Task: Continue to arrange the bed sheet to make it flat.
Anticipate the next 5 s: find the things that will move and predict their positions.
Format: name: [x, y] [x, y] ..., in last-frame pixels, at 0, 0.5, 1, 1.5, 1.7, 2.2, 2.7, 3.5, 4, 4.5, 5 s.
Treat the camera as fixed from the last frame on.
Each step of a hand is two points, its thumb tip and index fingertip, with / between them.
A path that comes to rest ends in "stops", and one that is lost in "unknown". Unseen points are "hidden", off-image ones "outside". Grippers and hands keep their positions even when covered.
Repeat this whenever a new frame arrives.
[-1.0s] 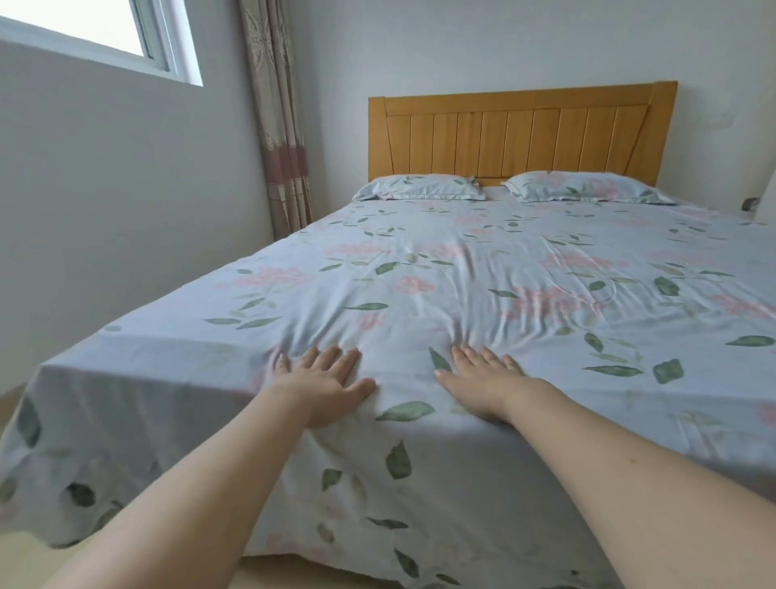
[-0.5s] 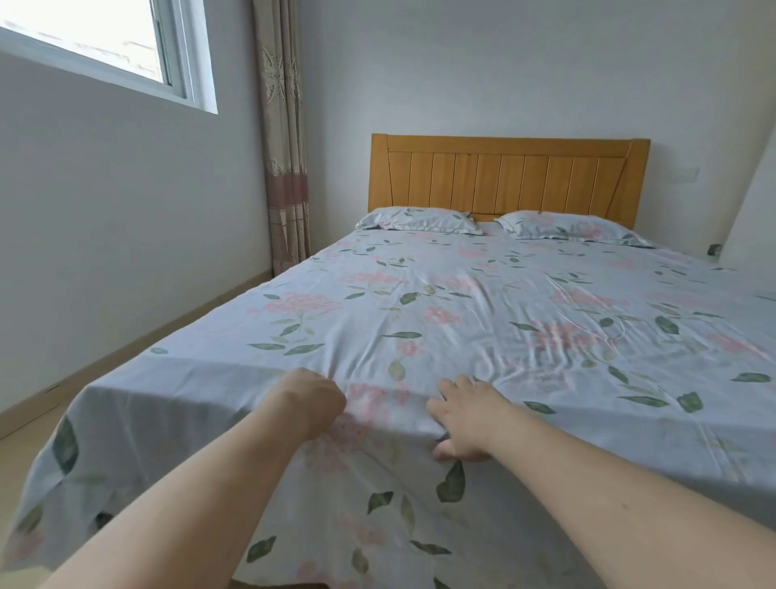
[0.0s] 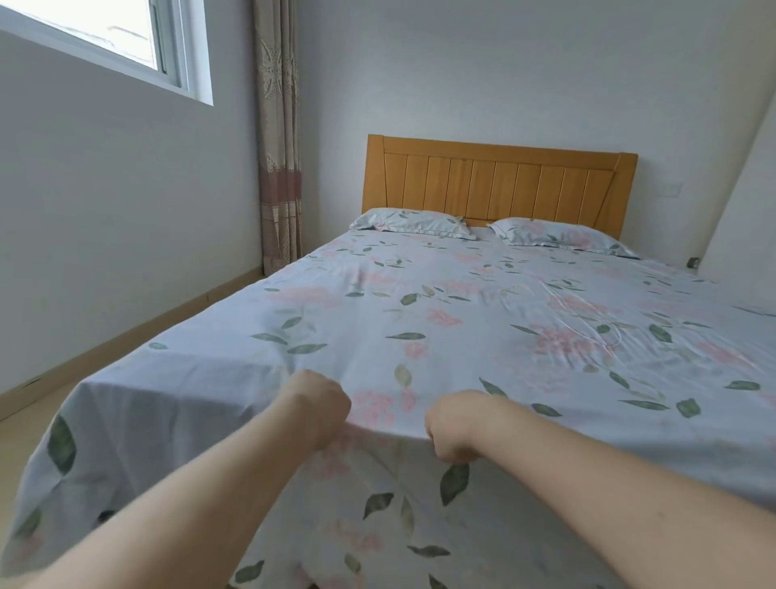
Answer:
light blue floral bed sheet: [449, 346] [411, 341] [396, 334] [421, 325] [509, 296] stops
left hand: [319, 416]/[320, 418] [190, 377]/[189, 375] [156, 384]/[156, 387] [283, 355]/[272, 345] [280, 309]/[272, 313] outside outside outside outside/[176, 17] [253, 53]/[267, 72] [358, 73]/[367, 86]
right hand: [453, 437]/[453, 446] [300, 421]/[324, 387] [288, 401]/[303, 406] [342, 357]/[361, 343] [342, 324]/[361, 323] outside outside outside [186, 5]/[211, 37] [263, 61]/[283, 82] [362, 92]/[378, 108]

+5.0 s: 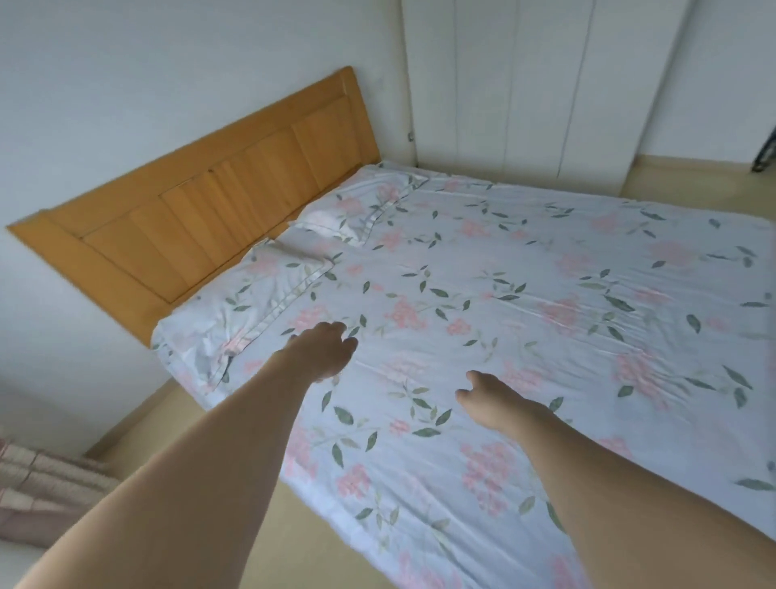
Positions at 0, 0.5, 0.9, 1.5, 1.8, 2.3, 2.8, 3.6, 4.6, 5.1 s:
light blue floral bed sheet: [509, 328] [509, 328] [505, 364] [502, 371] [505, 387] [495, 409] [479, 431] [475, 458] [427, 382] [349, 352]
left hand: [350, 336]/[344, 326] [474, 327]/[472, 314] [490, 378]/[486, 360] [490, 379]/[487, 361] [490, 381]/[487, 362] [482, 409]/[480, 387] [460, 459]/[458, 432] [414, 576]/[420, 541] [370, 422]/[369, 405] [287, 436]/[292, 423]
right hand: [459, 385]/[468, 372] [523, 358]/[533, 346] [518, 394]/[532, 380] [519, 394]/[533, 379] [519, 396]/[534, 382] [507, 420]/[526, 406] [495, 471]/[514, 456] outside/[463, 585] [408, 437]/[425, 430] [335, 387]/[356, 376]

